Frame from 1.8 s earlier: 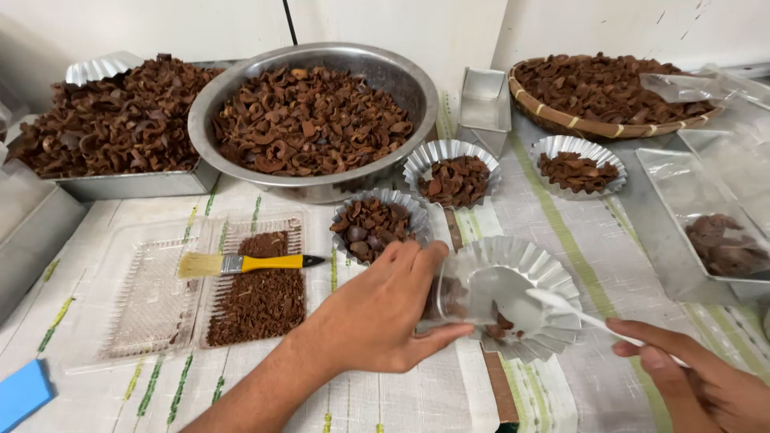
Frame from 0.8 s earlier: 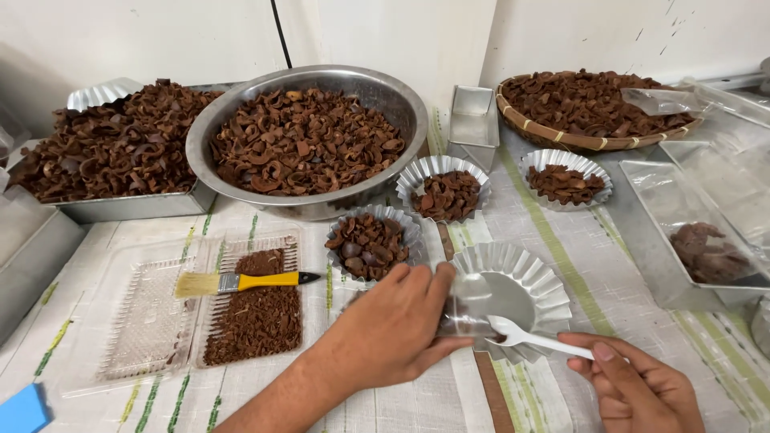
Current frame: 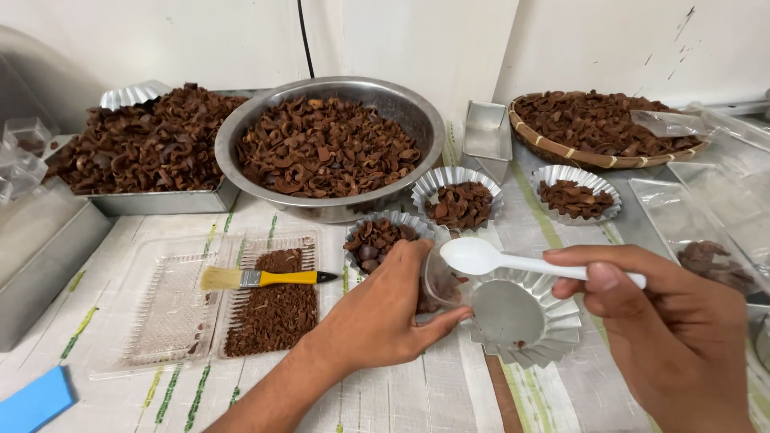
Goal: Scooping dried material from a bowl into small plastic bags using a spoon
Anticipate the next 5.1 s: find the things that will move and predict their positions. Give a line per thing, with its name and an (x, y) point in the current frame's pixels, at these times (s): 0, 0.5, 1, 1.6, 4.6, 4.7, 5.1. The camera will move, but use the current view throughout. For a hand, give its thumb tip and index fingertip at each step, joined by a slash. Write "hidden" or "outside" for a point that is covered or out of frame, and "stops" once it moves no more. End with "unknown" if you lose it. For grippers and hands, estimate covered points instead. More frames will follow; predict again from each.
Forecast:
white plastic spoon: (529, 265) (589, 299) (569, 334) (554, 337) outside (522, 420) (470, 347)
small clear plastic bag with dried pieces: (438, 284) (478, 311) (481, 338) (476, 307) (427, 309) (436, 310) (439, 311)
left hand: (466, 317)/(438, 256) (494, 350)/(478, 307) (512, 372)/(483, 318) (501, 350)/(471, 284) (439, 325)/(437, 264) (440, 333)/(448, 263) (440, 367)/(459, 263)
right hand: (596, 273)/(561, 251) (633, 270)/(602, 294) (623, 317)/(591, 324) (618, 325)/(587, 326) outside unknown

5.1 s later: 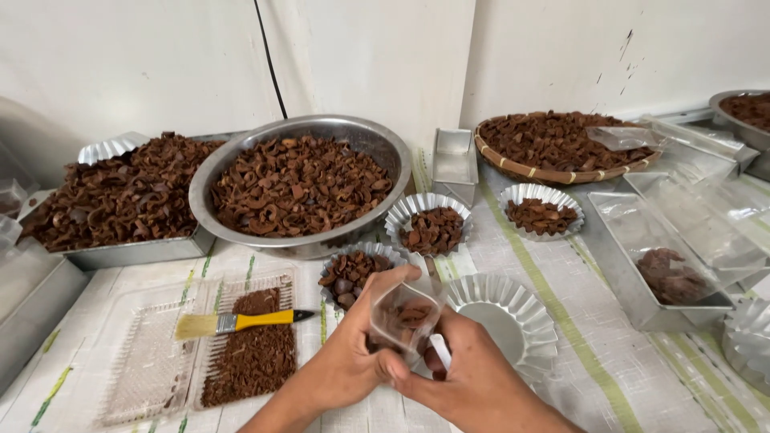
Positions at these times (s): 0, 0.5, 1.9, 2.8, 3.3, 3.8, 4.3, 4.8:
white plastic spoon: (440, 351) (488, 341) (472, 249) (470, 177) (463, 170) (453, 189) (440, 201) (581, 260)
small clear plastic bag with dried pieces: (405, 319) (446, 296) (425, 290) (416, 280) (410, 275) (406, 279) (407, 270) (409, 271)
left hand: (397, 367)/(421, 272) (444, 375)/(424, 305) (432, 354)/(406, 295) (430, 346)/(406, 289) (428, 339)/(399, 287) (429, 334)/(396, 294) (428, 329)/(394, 282) (423, 339)/(403, 279)
right hand: (382, 376)/(388, 334) (429, 326)/(421, 283) (522, 186)/(474, 201) (485, 103)/(452, 181) (470, 98)/(437, 181) (458, 129)/(435, 206) (408, 182)/(432, 239) (567, 244)/(537, 205)

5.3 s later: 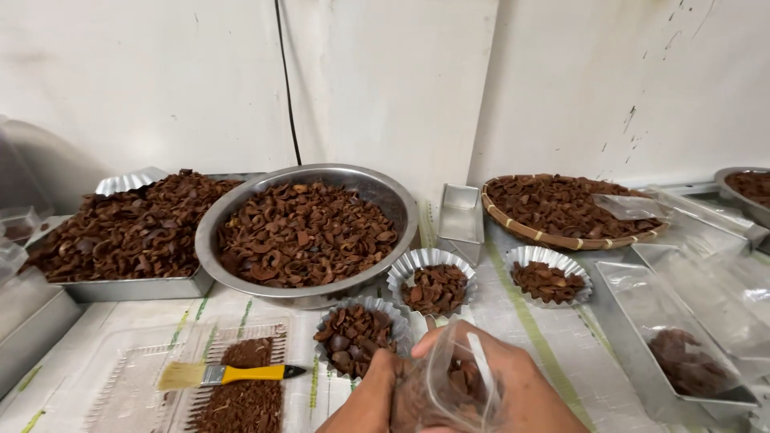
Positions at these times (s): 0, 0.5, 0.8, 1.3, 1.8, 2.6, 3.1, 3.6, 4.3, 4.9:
white plastic spoon: (479, 358) (505, 315) (488, 290) hidden hidden (743, 210) (768, 229) outside outside outside
small clear plastic bag with dried pieces: (445, 387) (440, 353) (439, 331) (574, 272) (669, 230) (670, 246) (680, 262) (690, 286) (696, 293) (687, 299)
left hand: (438, 365)/(434, 358) (435, 396)/(402, 361) (444, 410)/(403, 341) (425, 386)/(421, 353) (425, 392)/(423, 368) (427, 401)/(427, 375) (426, 399)/(424, 380) (424, 396)/(420, 383) (426, 403)/(424, 387) (426, 403)/(424, 385)
right hand: (416, 427)/(414, 362) (431, 372)/(432, 305) (444, 335)/(428, 310) unknown

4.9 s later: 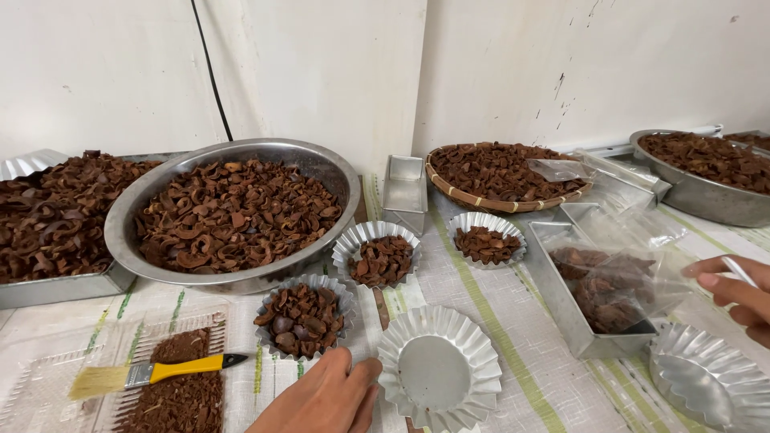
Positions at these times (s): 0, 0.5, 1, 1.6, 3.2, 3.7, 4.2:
white plastic spoon: (740, 273) (656, 349) (579, 418) (516, 390) hidden hidden (607, 362)
shiny fluted metal tin: (438, 367) (438, 367) (438, 367) (464, 358) (482, 351) stops
dark fluted metal tin of dried pieces: (304, 318) (304, 318) (304, 318) (304, 318) (305, 313) (307, 309) (323, 325)
left hand: (374, 392)/(373, 374) (380, 392)/(379, 381) (388, 406)/(394, 382) (398, 417)/(418, 380) (358, 343)/(343, 346) (340, 357)/(345, 349) (351, 373)/(364, 350)

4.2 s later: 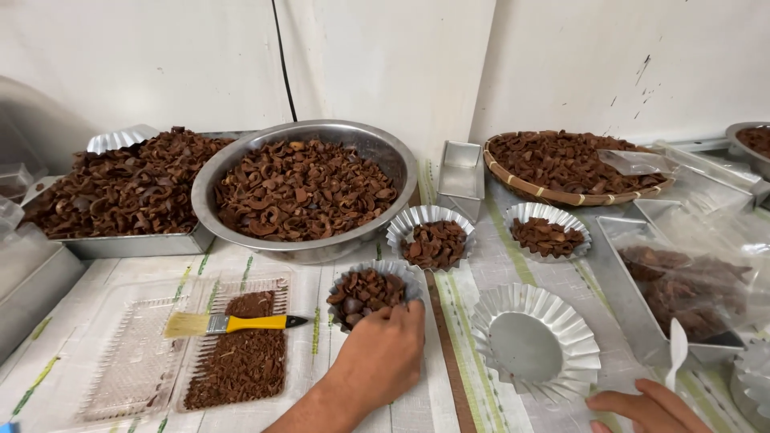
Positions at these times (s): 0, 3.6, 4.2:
dark fluted metal tin of dried pieces: (374, 297) (392, 310) (396, 314)
left hand: (398, 345)/(411, 325) (415, 355)/(426, 356) (439, 371)/(430, 363)

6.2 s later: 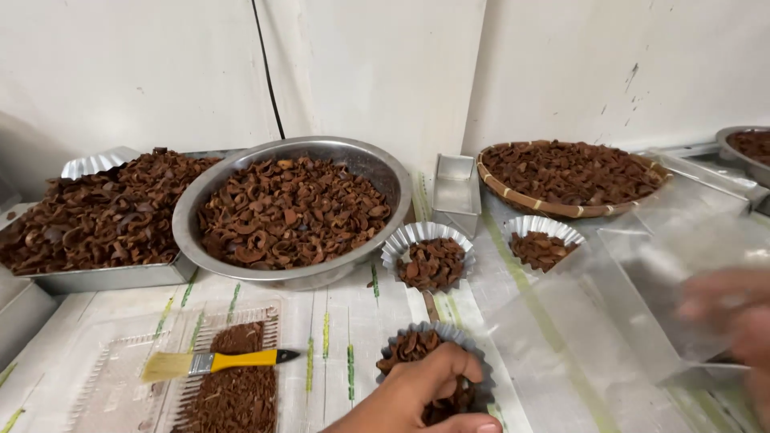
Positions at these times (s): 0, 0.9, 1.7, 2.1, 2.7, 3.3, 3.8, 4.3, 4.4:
white plastic spoon: hidden (582, 276) (540, 292) (506, 319) (501, 325) (484, 304) (480, 304) stops
dark fluted metal tin of dried pieces: (436, 370) (439, 387) stops
empty clear plastic bag: hidden (423, 278) (432, 286) (423, 312) (418, 313) (430, 330) (429, 323) (425, 316) (424, 313)
left hand: (491, 418)/(482, 382) (404, 337)/(396, 354) (393, 337)/(376, 324) (424, 384)/(370, 257) (412, 374)/(375, 279) (406, 371)/(388, 283) (427, 372)/(374, 267) (408, 354)/(387, 277) (405, 353)/(382, 277)

